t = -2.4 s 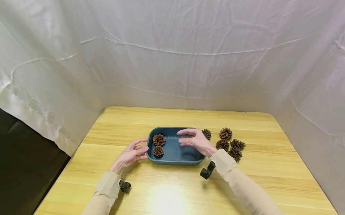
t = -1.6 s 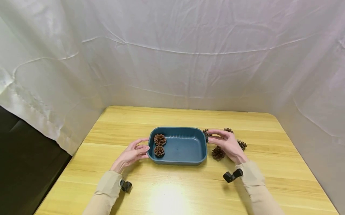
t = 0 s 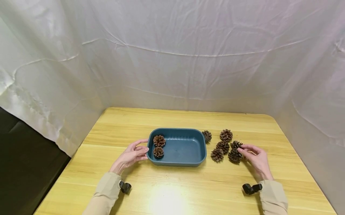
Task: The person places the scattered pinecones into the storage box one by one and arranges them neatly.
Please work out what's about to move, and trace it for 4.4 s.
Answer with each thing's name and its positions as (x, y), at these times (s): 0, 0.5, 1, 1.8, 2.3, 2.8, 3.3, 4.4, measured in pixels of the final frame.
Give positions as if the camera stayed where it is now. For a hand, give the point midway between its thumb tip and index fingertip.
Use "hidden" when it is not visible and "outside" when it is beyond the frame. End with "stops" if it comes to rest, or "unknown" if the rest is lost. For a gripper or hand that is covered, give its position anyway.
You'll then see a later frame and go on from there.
brown pinecone: (235, 156) (235, 156) (235, 157) (234, 157) (235, 156) (235, 155) (234, 151) (224, 140)
right hand: (240, 148) (239, 150) (239, 151) (238, 151) (238, 150) (238, 150) (236, 147) (224, 137)

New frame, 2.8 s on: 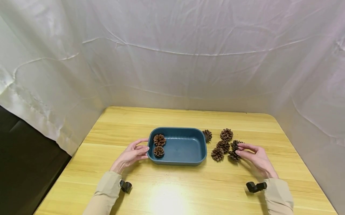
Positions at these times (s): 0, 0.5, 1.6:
brown pinecone: (235, 154) (234, 150) (224, 139)
right hand: (238, 149) (237, 147) (225, 136)

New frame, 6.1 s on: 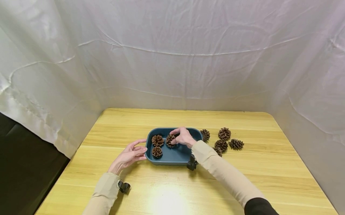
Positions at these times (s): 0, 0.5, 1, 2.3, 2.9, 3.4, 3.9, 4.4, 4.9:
right hand: (171, 139) (171, 139) (169, 141) (170, 139) (170, 138) (170, 138) (171, 137) (176, 136) (182, 134)

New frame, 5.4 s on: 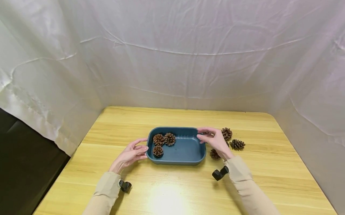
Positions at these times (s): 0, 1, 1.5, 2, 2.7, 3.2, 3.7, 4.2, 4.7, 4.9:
right hand: (198, 133) (222, 144) (222, 150) (221, 151) (221, 152) (221, 154) (221, 154) (221, 152) (220, 148) (220, 146)

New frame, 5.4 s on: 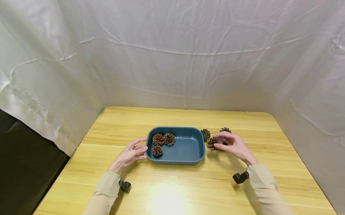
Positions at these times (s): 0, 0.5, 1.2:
brown pinecone: (213, 144) (208, 142) (198, 141)
right hand: (216, 141) (210, 140) (200, 139)

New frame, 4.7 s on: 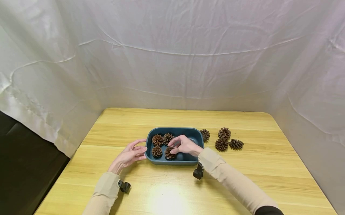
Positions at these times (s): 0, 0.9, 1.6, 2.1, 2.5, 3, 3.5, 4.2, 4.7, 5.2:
right hand: (170, 150) (169, 151) (169, 150) (168, 150) (168, 150) (169, 149) (172, 148) (179, 145) (188, 140) (200, 137)

